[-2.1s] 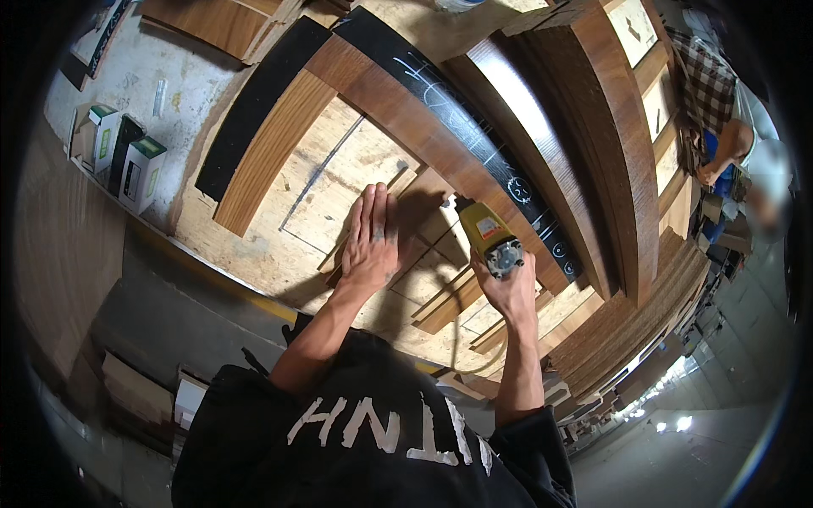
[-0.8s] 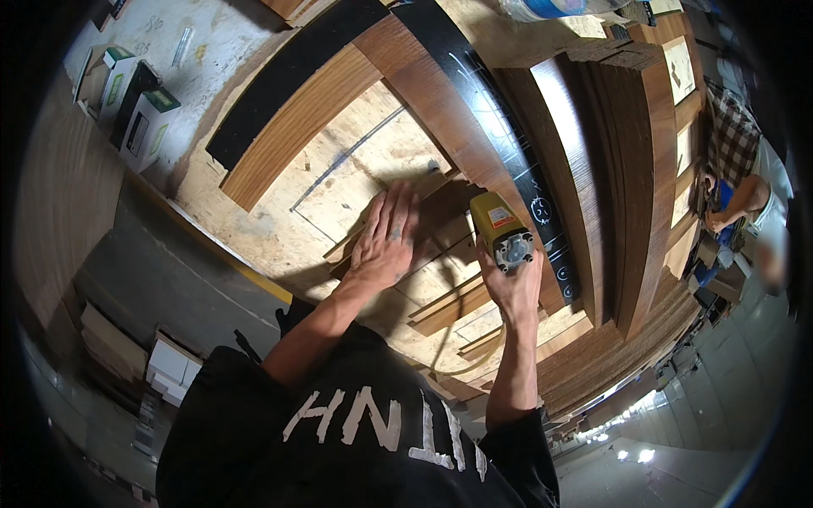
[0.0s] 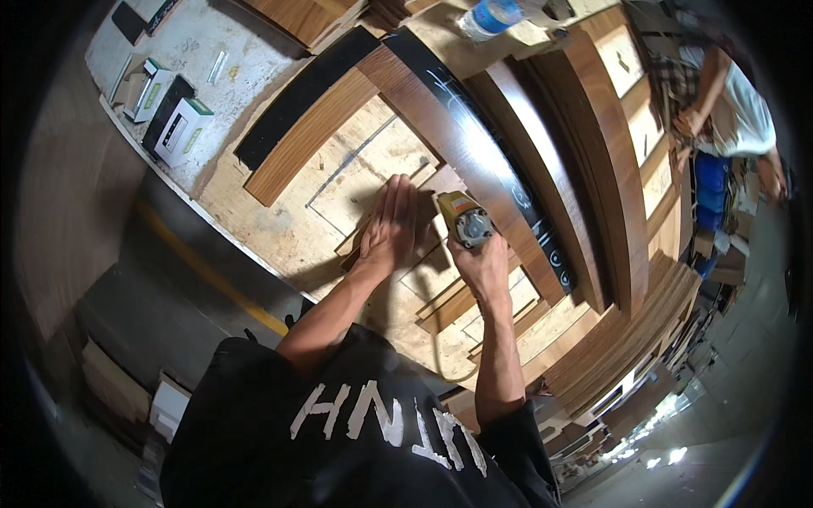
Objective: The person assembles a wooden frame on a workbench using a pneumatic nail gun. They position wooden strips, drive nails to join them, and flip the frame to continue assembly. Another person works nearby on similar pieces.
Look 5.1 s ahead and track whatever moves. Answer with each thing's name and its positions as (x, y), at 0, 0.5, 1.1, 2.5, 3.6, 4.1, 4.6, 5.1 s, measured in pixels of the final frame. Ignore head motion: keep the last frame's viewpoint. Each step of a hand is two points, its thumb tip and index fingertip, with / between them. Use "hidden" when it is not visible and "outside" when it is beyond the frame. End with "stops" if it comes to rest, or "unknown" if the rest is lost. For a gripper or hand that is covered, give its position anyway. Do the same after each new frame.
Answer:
yellow pneumatic nail gun: (465, 218) (452, 222) (431, 197) (390, 94) (375, 82) (427, 282) (520, 372) (527, 374)
left hand: (420, 219)/(410, 184) (368, 176)/(357, 139) (341, 150)/(327, 99) (349, 146)/(316, 103) (349, 145)/(319, 99) (347, 136)/(317, 86) (276, 152)/(276, 143) (268, 263)/(269, 264)
right hand: (452, 237)/(462, 224) (441, 224)/(445, 220) (430, 228)/(445, 228) (391, 150)/(413, 150) (383, 144)/(407, 123) (413, 288)/(424, 287) (500, 362)/(514, 364) (576, 295)/(589, 295)

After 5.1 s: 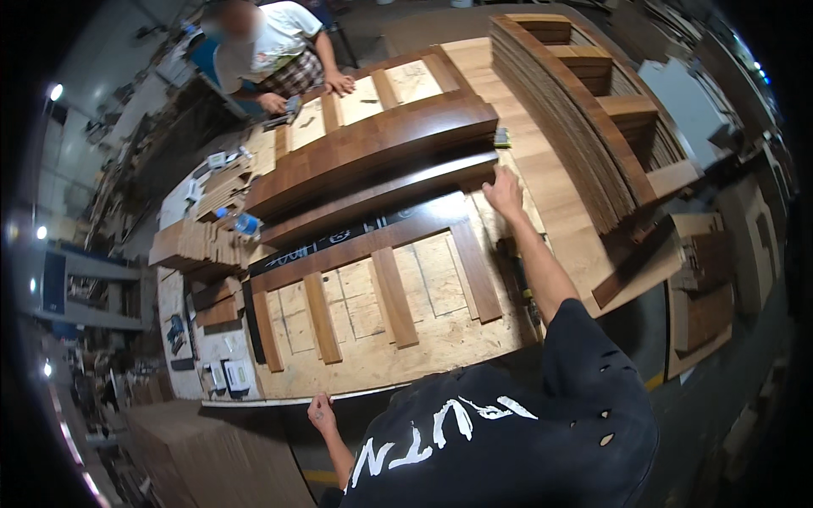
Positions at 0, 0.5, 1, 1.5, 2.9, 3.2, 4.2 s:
long brown wooden plank: (379, 193) (382, 186) (381, 184) (373, 195) (394, 346) (407, 343) (395, 350)
left hand: (322, 388)/(328, 390) (329, 423)/(336, 425) (347, 419)/(349, 418) (339, 401)/(342, 400) (330, 361)/(343, 363) (354, 359)/(358, 371) (483, 346)/(479, 320)
right hand: (498, 184)/(509, 167) (484, 179)/(495, 150) (495, 179)/(497, 152) (468, 200)/(460, 174) (496, 338)/(517, 313) (512, 338)/(540, 317) (501, 334)/(507, 312)

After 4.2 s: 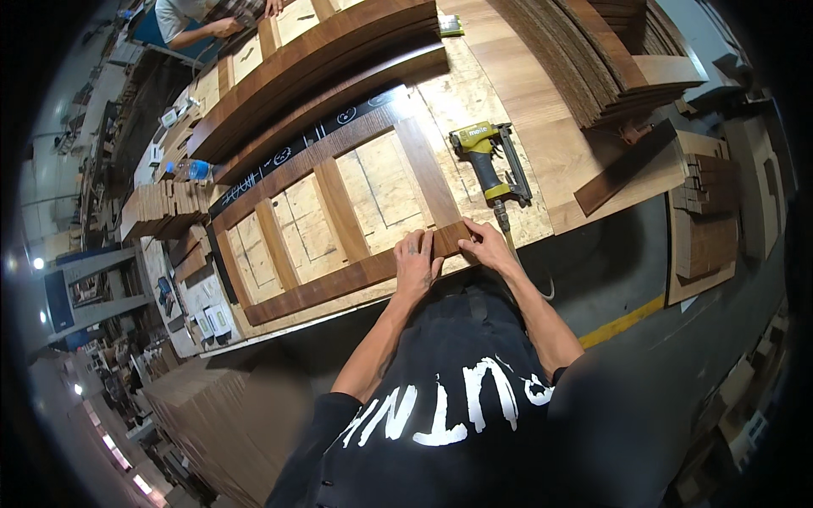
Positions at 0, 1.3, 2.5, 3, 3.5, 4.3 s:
yellow pneumatic nail gun: (488, 157) (488, 157) (479, 144) (508, 188) (490, 219) (479, 223)
left hand: (440, 260)/(430, 231) (453, 259)/(440, 224) (461, 259)/(454, 224) (463, 259)/(456, 224) stops
right hand: (459, 244)/(464, 218) (471, 245)/(469, 218) (480, 172)/(497, 141) (505, 195)/(513, 193) (503, 238)/(504, 223) (502, 233)/(497, 220)

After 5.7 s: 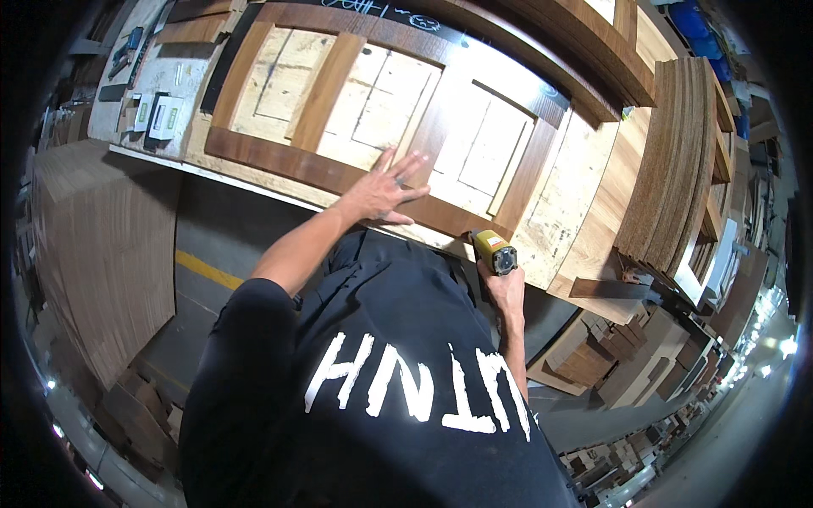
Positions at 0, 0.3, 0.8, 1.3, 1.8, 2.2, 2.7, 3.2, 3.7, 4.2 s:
yellow pneumatic nail gun: (494, 250) (477, 240) (448, 228) (439, 220) (441, 220) (442, 220) (433, 215) (438, 217) (433, 220) (360, 164)
long brown wooden plank: (343, 178) (343, 180) (340, 181) (339, 181) (339, 180) (340, 180) (336, 179) (338, 177) (337, 181) (315, 175)
left hand: (412, 223)/(429, 188) (412, 224)/(433, 189) (397, 221)/(417, 183) (395, 223)/(415, 186) (396, 221)/(415, 186) (396, 221)/(416, 186) (395, 213)/(408, 174) (393, 212)/(405, 167) (306, 187)/(296, 129) (299, 184)/(303, 137)
right hand: (482, 262)/(490, 256) (461, 250)/(472, 246) (438, 242)/(449, 230) (438, 233)/(446, 222) (439, 233)/(446, 220) (440, 234)/(446, 221) (432, 232)/(440, 213) (433, 231)/(442, 216) (435, 235)/(439, 221) (349, 180)/(369, 183)

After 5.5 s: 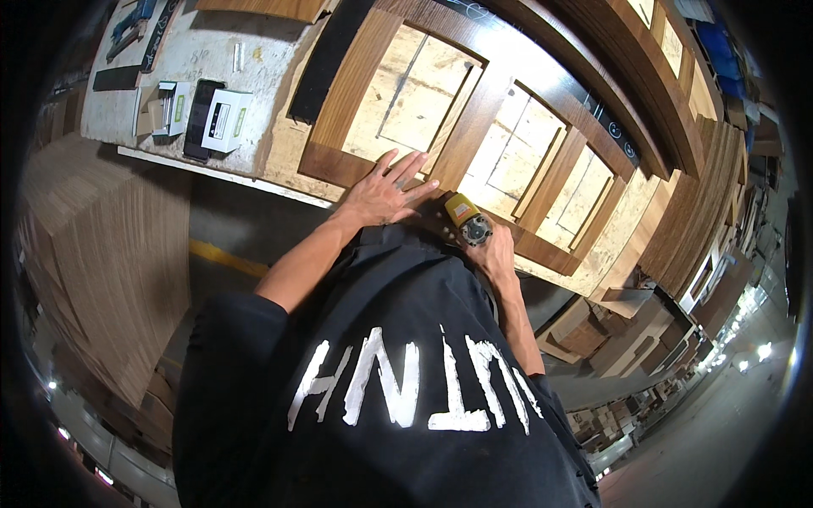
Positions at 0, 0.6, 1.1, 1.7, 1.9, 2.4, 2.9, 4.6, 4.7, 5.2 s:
yellow pneumatic nail gun: (466, 220) (459, 213) (463, 218) (460, 222) (443, 214) (363, 157) (365, 158) (338, 160) (338, 162) (472, 236)
long brown wooden plank: (432, 210) (426, 204) (429, 195) (430, 195) (420, 194) (436, 205) (445, 210) (458, 209) (459, 208) (442, 199)
left hand: (413, 214)/(438, 182) (412, 203)/(435, 178) (404, 204)/(410, 158) (328, 176)/(326, 135) (336, 179)/(335, 138) (334, 177)/(336, 139) (335, 179)/(332, 140) (331, 170)/(325, 134) (332, 170)/(324, 133) (336, 181)/(331, 136)
right hand: (465, 237)/(472, 215) (459, 233)/(463, 208) (457, 230)/(467, 210) (456, 233)/(464, 218) (441, 226)/(449, 214) (368, 179)/(387, 167) (365, 182)/(383, 172) (351, 179)/(365, 167) (357, 187)/(365, 161) (462, 246)/(470, 243)

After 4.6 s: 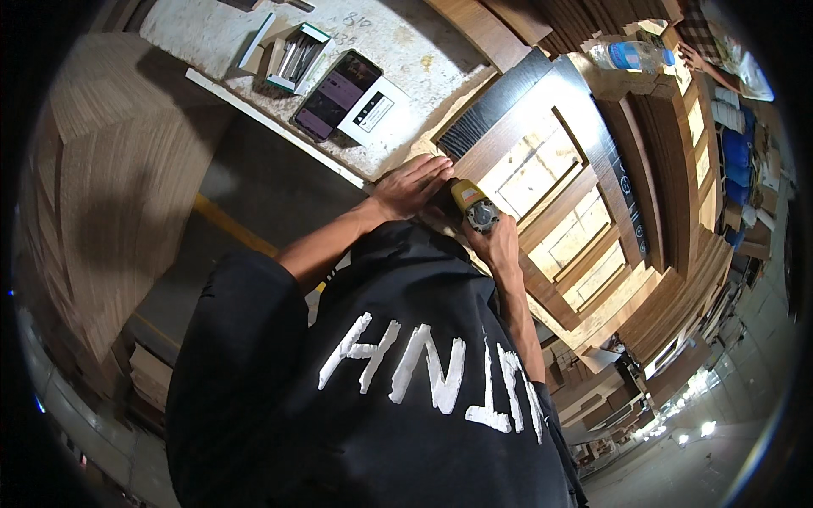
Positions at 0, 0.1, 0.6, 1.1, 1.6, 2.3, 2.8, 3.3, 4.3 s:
yellow pneumatic nail gun: (475, 206) (470, 206) (533, 291) (601, 323) (612, 307) (606, 316) stops
long brown wooden plank: (521, 264) (520, 263) (503, 249) (506, 256) (506, 256) (555, 293) (647, 235) (597, 197) (594, 166)
wooden frame with crosspieces: (561, 210) (561, 210) (561, 210) (561, 210) (552, 209) (617, 263) (628, 256) (573, 257) (550, 213)
left hand: (436, 199)/(450, 168) (435, 198)/(449, 165) (436, 210)/(454, 172) (534, 204)/(529, 172) (539, 178)/(525, 154) (591, 208)/(580, 186) (603, 191)/(596, 158) (469, 235)/(481, 222) (490, 231)/(469, 237)
right hand: (466, 220)/(477, 212) (466, 227)/(476, 206) (519, 295)/(521, 292) (589, 321)/(597, 322) (599, 296)/(616, 298) (637, 309)/(642, 311) (638, 339)/(642, 315) (607, 338)/(606, 320) (580, 289)/(597, 288)

